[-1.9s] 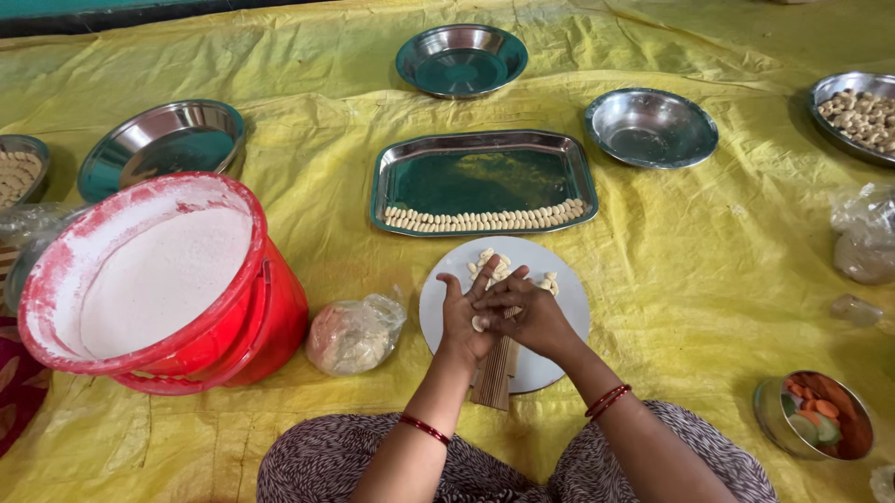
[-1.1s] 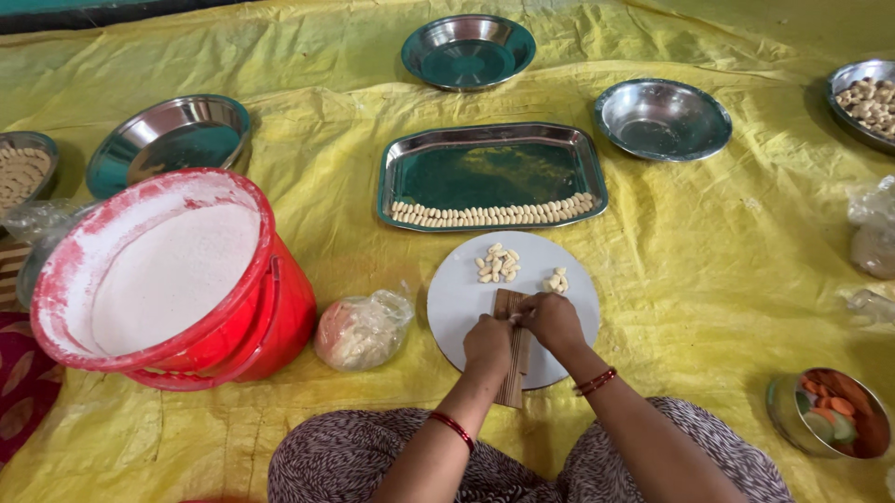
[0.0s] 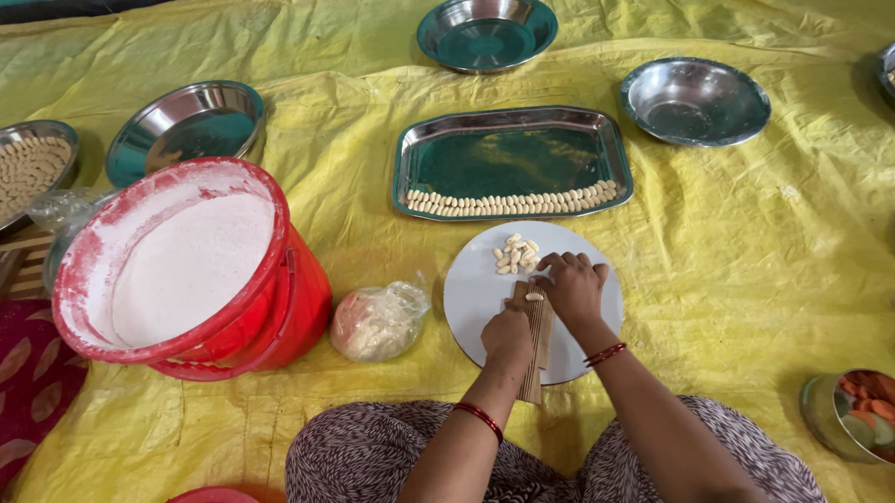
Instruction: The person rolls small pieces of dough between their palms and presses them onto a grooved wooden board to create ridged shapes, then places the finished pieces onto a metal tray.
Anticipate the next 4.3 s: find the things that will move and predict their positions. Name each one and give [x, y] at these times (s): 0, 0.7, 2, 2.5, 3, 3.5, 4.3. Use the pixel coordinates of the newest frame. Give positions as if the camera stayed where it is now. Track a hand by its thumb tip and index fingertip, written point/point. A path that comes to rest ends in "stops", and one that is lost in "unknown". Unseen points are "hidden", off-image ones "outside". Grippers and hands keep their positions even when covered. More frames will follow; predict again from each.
small dough piece: hidden [626, 261] hidden hidden [528, 326] [514, 293] [535, 309]
left hand: [514, 320]/[504, 306] [510, 314]/[501, 308] [497, 268]/[537, 259] [492, 274]/[540, 262] [495, 267]/[546, 272] [453, 249]/[504, 238] [516, 326]/[515, 293]
right hand: [531, 279]/[544, 272] [607, 253]/[606, 246] [481, 321]/[469, 267] [479, 325]/[476, 260] [533, 287]/[492, 249] [515, 298]/[517, 286] [530, 315]/[541, 290]

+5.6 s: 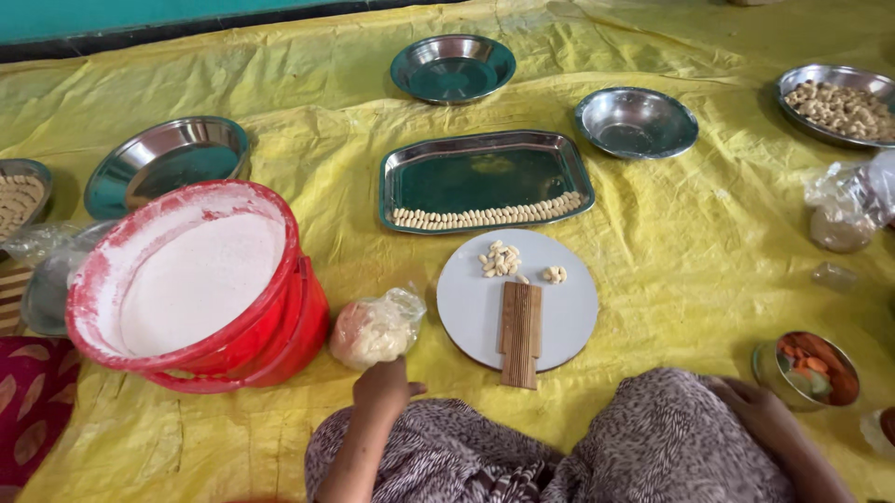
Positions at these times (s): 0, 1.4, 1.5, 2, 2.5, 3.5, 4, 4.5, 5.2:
small dough piece: hidden hidden hidden hidden hidden hidden hidden [577, 277] [531, 283]
left hand: [427, 389]/[402, 373] outside outside [548, 467]/[524, 453] [603, 475]/[597, 465] [575, 428]/[561, 435] [520, 288]/[530, 299] [492, 272]/[503, 268] [480, 272]/[508, 262]
right hand: [704, 401]/[711, 393] [854, 417]/[725, 321] [851, 388]/[720, 305] outside/[855, 287] outside [614, 271]/[595, 267] [563, 294]/[560, 273] [573, 277]/[568, 271] [529, 289]/[523, 277]

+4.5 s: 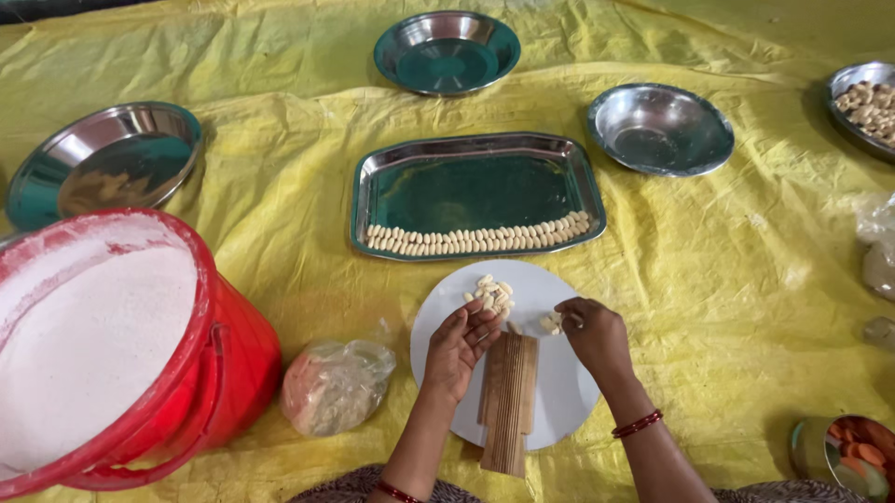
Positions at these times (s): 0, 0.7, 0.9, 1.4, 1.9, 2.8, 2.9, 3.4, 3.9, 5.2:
small dough piece: [571, 317] [511, 341] hidden hidden hidden hidden hidden [466, 377] [551, 318] [502, 362]
left hand: [462, 315]/[477, 306] [447, 314]/[483, 300] [480, 325]/[529, 308] [408, 325]/[467, 293] [402, 323]/[459, 295] [425, 338]/[489, 303] [416, 319]/[482, 302] [409, 312]/[480, 290] [494, 380]/[482, 366] [476, 420]/[476, 405]
right hand: [565, 317]/[560, 308] [506, 344]/[499, 326] [466, 387]/[465, 316] [441, 441]/[434, 360] [441, 425]/[441, 346] [439, 442]/[433, 355] [434, 445]/[431, 359] [481, 355]/[474, 322] [546, 318]/[545, 307] [505, 354]/[515, 321]

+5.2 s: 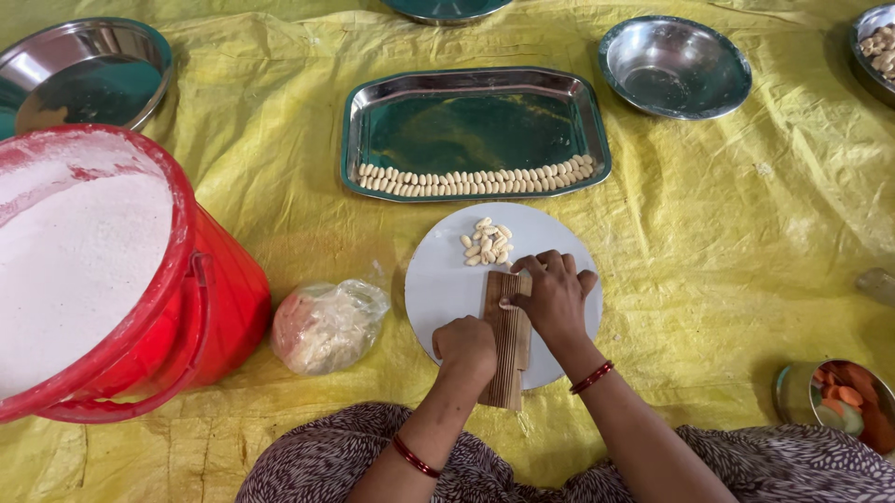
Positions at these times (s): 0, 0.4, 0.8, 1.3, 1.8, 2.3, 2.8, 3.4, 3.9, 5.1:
small dough piece: [509, 305] [511, 276] [511, 276] hidden hidden hidden hidden hidden hidden hidden
left hand: [474, 367]/[474, 353] [480, 357]/[477, 353] [486, 355]/[479, 341] [487, 366]/[474, 353] [485, 351]/[478, 356] [485, 366]/[472, 350] [491, 350]/[474, 347] [505, 297]/[493, 300] stops
right hand: [506, 303]/[518, 270] [513, 284]/[518, 274] [525, 259]/[523, 250] [538, 282]/[514, 277] [577, 256]/[566, 246] [582, 266]/[545, 235] [551, 282]/[561, 263] [569, 275]/[568, 261] [569, 278]/[572, 268] [576, 287]/[569, 278]

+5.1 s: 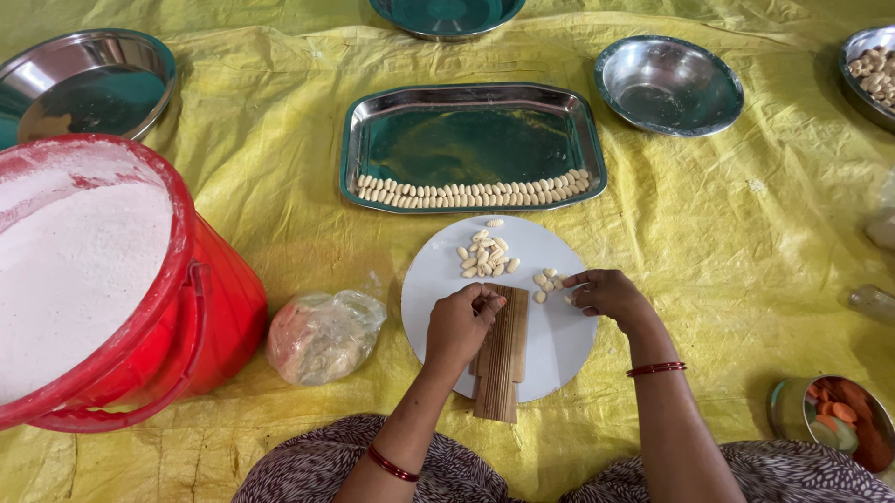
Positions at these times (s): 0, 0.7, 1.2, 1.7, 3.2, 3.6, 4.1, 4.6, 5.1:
small dough piece: hidden hidden [528, 294] hidden [469, 341] [483, 310] [511, 336] [504, 353] [501, 333]
left hand: [503, 300]/[496, 305] [504, 299]/[496, 304] [453, 269]/[491, 272] [467, 297]/[514, 271] [426, 268]/[503, 263] [436, 259]/[483, 256] [501, 390]/[482, 316] [491, 383]/[473, 313] [486, 385]/[472, 314]
right hand: [574, 296]/[567, 287] [578, 314]/[573, 299] [535, 305]/[531, 293] [468, 320]/[480, 249] [485, 316]/[472, 285] [493, 314]/[491, 295] [509, 339]/[512, 331] [506, 357]/[508, 330] [503, 328]/[511, 289]

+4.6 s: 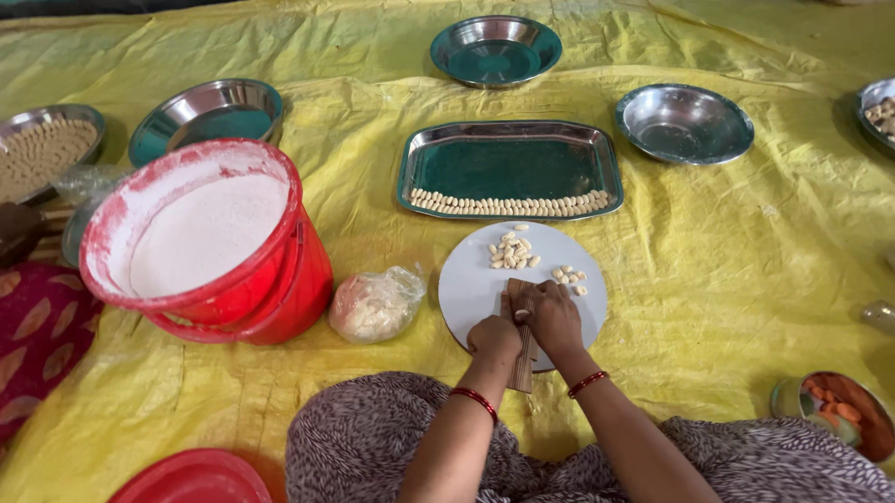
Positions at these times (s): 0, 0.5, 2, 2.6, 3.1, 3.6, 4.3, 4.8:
small dough piece: hidden hidden [579, 292] hidden hidden hidden [513, 300] [539, 290]
left hand: [510, 346]/[499, 288] [506, 345]/[498, 288] [500, 340]/[496, 289] [520, 273]/[553, 264] [515, 265]/[560, 249] [521, 266]/[549, 295] [465, 247]/[519, 233] [515, 332]/[511, 319]
right hand: [523, 317]/[525, 295] [522, 294]/[530, 261] [572, 296]/[583, 288] [502, 318]/[494, 252] [494, 329]/[486, 260] [501, 336]/[479, 263] [516, 300]/[520, 291] [535, 292]/[541, 285]

